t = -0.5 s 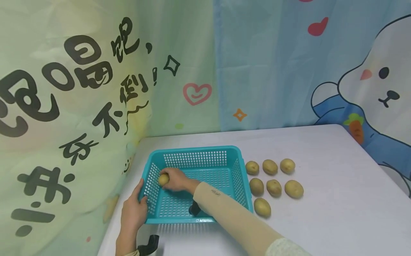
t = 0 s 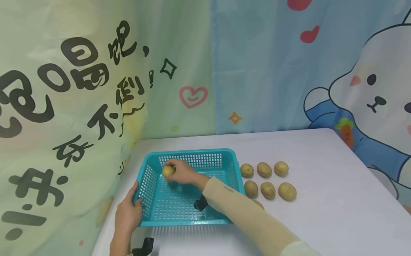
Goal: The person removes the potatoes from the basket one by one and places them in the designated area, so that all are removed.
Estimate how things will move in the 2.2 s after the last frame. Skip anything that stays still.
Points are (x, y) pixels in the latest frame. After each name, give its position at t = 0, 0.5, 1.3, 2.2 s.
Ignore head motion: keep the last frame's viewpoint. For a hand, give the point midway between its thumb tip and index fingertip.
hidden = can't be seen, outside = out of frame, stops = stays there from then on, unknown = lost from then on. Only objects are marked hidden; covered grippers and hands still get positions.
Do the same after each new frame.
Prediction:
small yellow potato: (168, 171) (179, 168) (245, 181) (278, 213)
right hand: (172, 170) (183, 168) (246, 178) (277, 209)

